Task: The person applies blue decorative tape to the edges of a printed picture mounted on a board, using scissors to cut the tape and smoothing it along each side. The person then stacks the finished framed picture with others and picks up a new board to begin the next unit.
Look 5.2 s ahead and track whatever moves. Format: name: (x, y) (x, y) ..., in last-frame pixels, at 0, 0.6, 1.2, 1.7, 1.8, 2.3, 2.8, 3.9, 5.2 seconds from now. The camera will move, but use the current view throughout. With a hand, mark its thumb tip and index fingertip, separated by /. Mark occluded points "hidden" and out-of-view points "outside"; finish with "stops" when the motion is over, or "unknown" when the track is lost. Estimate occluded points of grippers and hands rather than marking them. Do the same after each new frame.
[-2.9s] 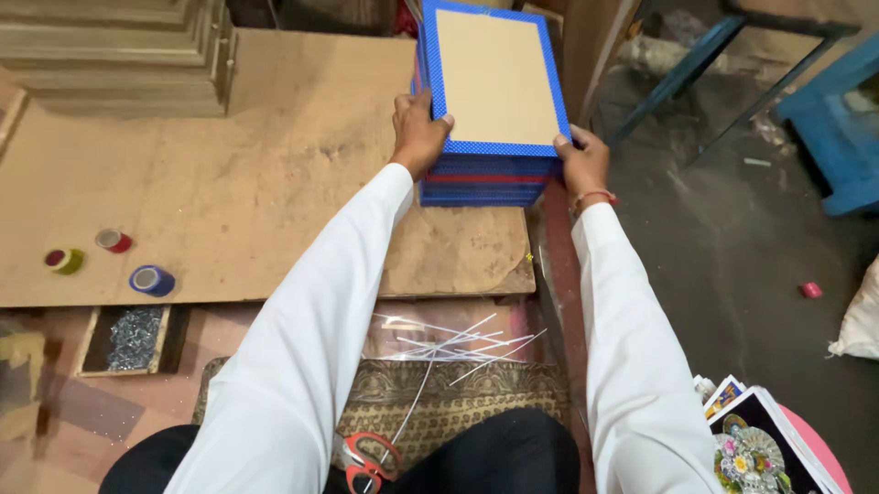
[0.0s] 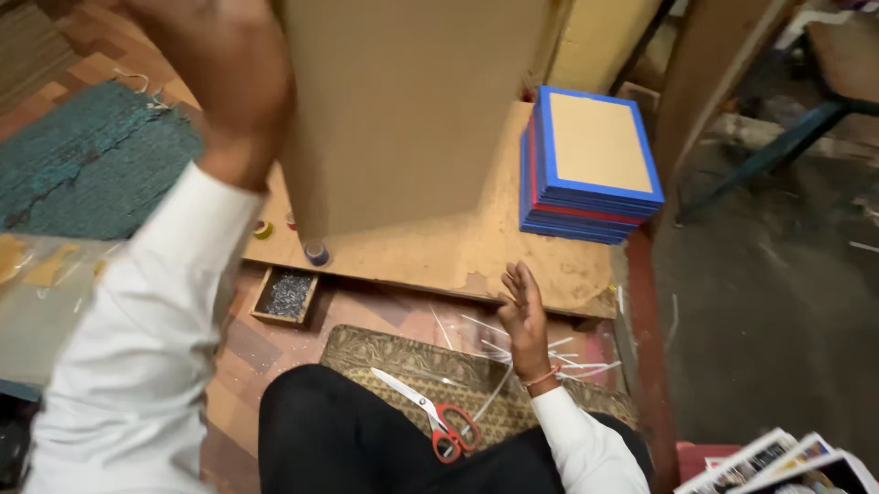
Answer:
plain tan board with hanger: (405, 110) (450, 294) (466, 288) (456, 279) (455, 282) (450, 236) (448, 258) (564, 225) (603, 222)
flat metal file: (625, 343) (625, 343) (625, 343) (625, 343) (625, 343) (625, 343) (619, 352) (709, 322) (698, 305)
left hand: (284, 35)/(272, 14) (412, 344)/(402, 326) (424, 394)/(397, 358) (485, 368)/(482, 345) (469, 364)/(466, 345) (406, 333)/(406, 322) (461, 334)/(462, 310) (564, 296)/(572, 289) (595, 294)/(599, 284)
right hand: (504, 312)/(513, 272) (509, 321)/(496, 315) (538, 318)/(526, 310) (528, 317)/(520, 304) (525, 317)/(518, 305) (491, 343)/(491, 326) (632, 352)/(645, 361) (710, 336)/(726, 316) (686, 351)/(702, 332)

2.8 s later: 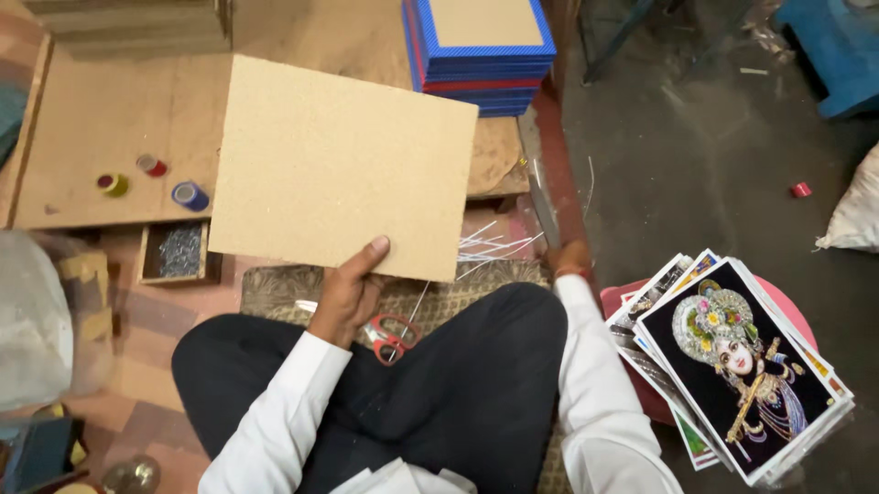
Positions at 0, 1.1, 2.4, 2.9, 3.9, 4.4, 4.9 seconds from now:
plain tan board with hanger: (346, 167) (460, 101) (501, 89) (492, 81) (479, 96) (442, 164) (478, 138)
flat metal file: (548, 224) (620, 172) (608, 158) (551, 249) (582, 251) (593, 195) (622, 149)
left hand: (380, 244)/(378, 220) (475, 179)/(484, 170) (505, 170)/(510, 159) (507, 148)/(511, 145) (495, 177)/(497, 163) (364, 185)/(385, 169) (455, 204)/(439, 173)
right hand: (558, 220)/(571, 225) (618, 185)/(632, 162) (596, 204)/(611, 183) (557, 263)/(564, 233) (604, 229)/(586, 207) (580, 193)/(582, 172) (602, 170)/(615, 150)

